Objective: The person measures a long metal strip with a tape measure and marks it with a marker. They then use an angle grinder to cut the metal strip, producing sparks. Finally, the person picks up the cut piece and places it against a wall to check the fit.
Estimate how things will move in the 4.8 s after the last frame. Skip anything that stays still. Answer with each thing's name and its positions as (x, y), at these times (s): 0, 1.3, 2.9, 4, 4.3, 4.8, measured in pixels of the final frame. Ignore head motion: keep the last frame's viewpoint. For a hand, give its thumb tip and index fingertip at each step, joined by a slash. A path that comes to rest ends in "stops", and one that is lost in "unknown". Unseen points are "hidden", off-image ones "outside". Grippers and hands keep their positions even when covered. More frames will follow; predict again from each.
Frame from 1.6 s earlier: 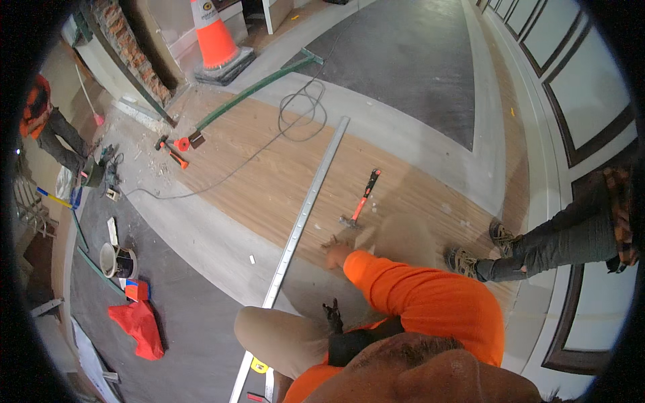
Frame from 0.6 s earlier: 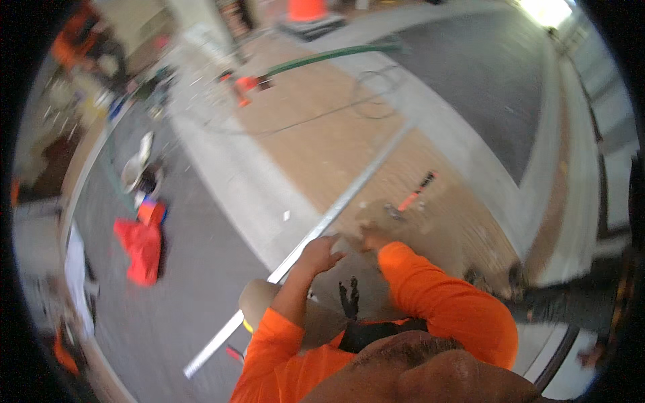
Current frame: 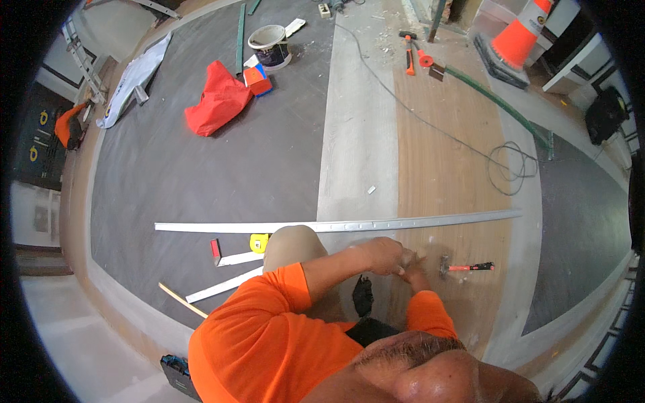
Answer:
left hand: (398, 274)/(407, 256) (240, 353)/(237, 339) (165, 318)/(165, 309) (203, 39)/(200, 58) (260, 29)/(257, 46) (317, 35)/(313, 41)
right hand: (392, 271)/(413, 251) (370, 397)/(375, 384) (461, 203)/(462, 210) outside outside outside

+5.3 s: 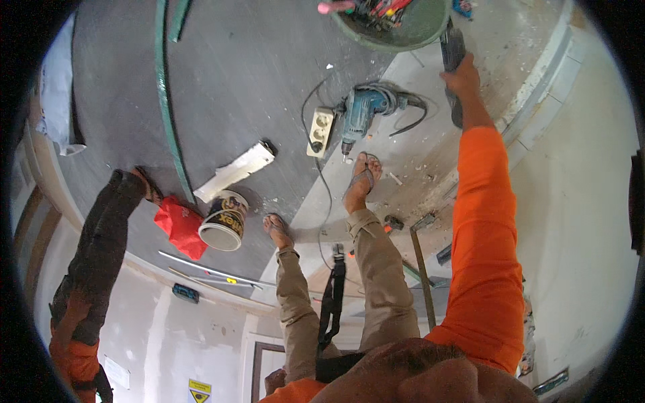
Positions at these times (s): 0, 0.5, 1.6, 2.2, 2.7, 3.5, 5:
angle grinder: (453, 62) (477, 271) (317, 393) (308, 398) (300, 399) (288, 396) (299, 323)
left hand: (273, 224)/(275, 219) (242, 315)/(243, 313) (287, 387)/(297, 385) (289, 392)/(304, 392) (289, 388)/(298, 395) (271, 350)/(273, 342) (232, 312)/(231, 308)
right hand: (449, 74)/(475, 56) (454, 269)/(495, 259) (300, 388)/(305, 395) (297, 395)/(305, 385) (298, 392)/(312, 393) (292, 393)/(301, 391) (304, 316)/(304, 312)

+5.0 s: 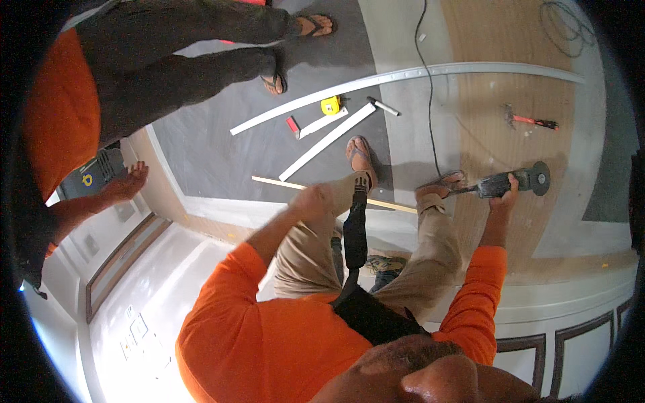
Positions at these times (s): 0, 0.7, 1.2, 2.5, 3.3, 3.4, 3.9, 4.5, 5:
angle grinder: (507, 182) (516, 177) (514, 177) (501, 169) stops
yellow tape measure: (331, 105) (332, 106) (331, 111) (344, 123) (348, 124) (341, 128) (367, 115) (373, 111) (361, 114)
white marker with black cap: (385, 107) (385, 107) (385, 107) (373, 101) (425, 91) (463, 85) (449, 92) (512, 97) (500, 85)
left hand: (330, 201)/(331, 195) (335, 118)/(328, 97) (337, 118)/(328, 102) (344, 115)/(352, 113) (358, 116)/(360, 113) (353, 118)/(354, 119) (381, 104)/(377, 104) (387, 102)/(382, 102) (377, 102)/(372, 104)
right hand: (509, 175)/(507, 171) (501, 181)/(498, 179) (495, 187)/(490, 185) (376, 108)/(377, 101) (416, 87)/(417, 86) (461, 72)/(461, 73) (455, 77)/(451, 82) (507, 78)/(502, 83) (501, 76)/(497, 79)

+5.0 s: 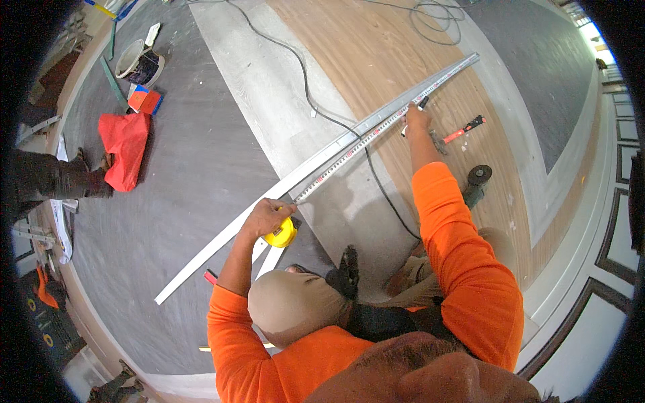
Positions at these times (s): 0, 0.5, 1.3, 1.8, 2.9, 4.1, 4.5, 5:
yellow tape measure: (281, 233) (280, 221) (269, 235) (265, 235) (252, 236) (255, 237) (276, 236) (293, 234)
white marker with black cap: (416, 112) (387, 125) (282, 190) (271, 184) (282, 171) (268, 187) (278, 183) (293, 187)
left hand: (294, 207)/(289, 215) (291, 197)/(284, 202) (274, 209)/(267, 198) (268, 206)/(265, 204) (251, 206)/(250, 208) (253, 206)/(251, 207) (277, 207)/(272, 207) (295, 206)/(286, 206)
right hand: (411, 103)/(409, 109) (394, 112)/(391, 110) (277, 191)/(273, 195) (262, 187)/(270, 193) (280, 170)/(278, 170) (267, 188)/(267, 182) (276, 181)/(277, 182) (290, 189)/(296, 190)

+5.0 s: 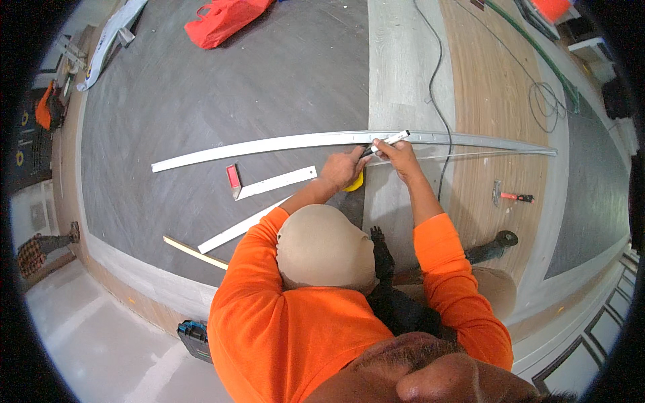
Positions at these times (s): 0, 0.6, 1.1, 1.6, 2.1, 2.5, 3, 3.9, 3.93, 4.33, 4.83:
angle grinder: (491, 247) (491, 247) (491, 247) (491, 247) (504, 240) (495, 250) (497, 249) (517, 247) (518, 248) (533, 250) (547, 203)
yellow tape measure: (354, 181) (367, 187) (352, 207) (284, 188) (277, 180) (277, 180) hidden hidden hidden hidden hidden
white marker with black cap: (389, 141) (391, 146) (403, 137) (367, 179) (354, 216) stops
long metal strip: (358, 137) (358, 137) (358, 137) (358, 137) (379, 136) (394, 128) (424, 126) (431, 118) (427, 125) stops
left hand: (368, 160)/(359, 154) (378, 165)/(367, 163) (371, 191)/(362, 195) (297, 171)/(284, 163) (291, 153)/(290, 134) (325, 143)/(323, 128) (397, 138)/(394, 124) (425, 145)/(422, 138) (435, 154)/(432, 146) (474, 211)/(477, 197) (491, 214)/(518, 183)
right hand: (376, 142)/(377, 147) (378, 143)/(383, 156) (395, 130)/(394, 144) (370, 188)/(382, 182) (481, 234)/(486, 244) (488, 242)/(481, 250) (484, 242)/(476, 249) (503, 241)/(497, 238) (503, 241)/(497, 238) (518, 245)/(511, 239) (538, 177)/(529, 178)

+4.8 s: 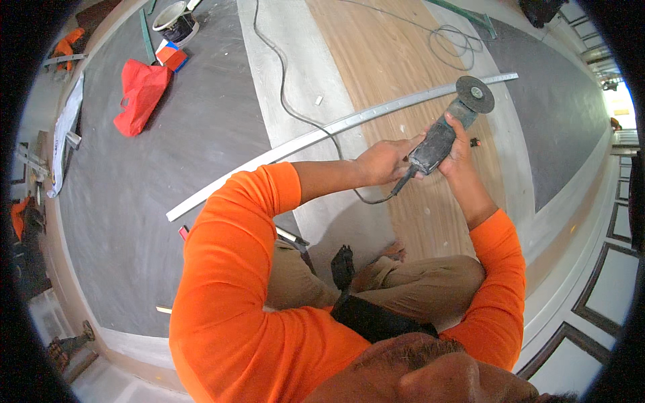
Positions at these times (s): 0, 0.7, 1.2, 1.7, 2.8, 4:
angle grinder: (443, 133) (395, 133) (403, 103) (413, 99) (405, 126) (404, 132)
long metal strip: (348, 122) (348, 122) (348, 122) (348, 122) (338, 133) (341, 131)
left hand: (412, 177)/(426, 132) (413, 167)/(399, 170) (406, 163)/(406, 156) (421, 162)/(419, 159) (288, 165)/(280, 145) (292, 158)/(288, 148)
right hand: (448, 115)/(441, 121) (409, 118)/(400, 123) (444, 95)/(403, 92) (462, 92)/(416, 90) (403, 139)/(411, 132) (403, 151)/(413, 142)

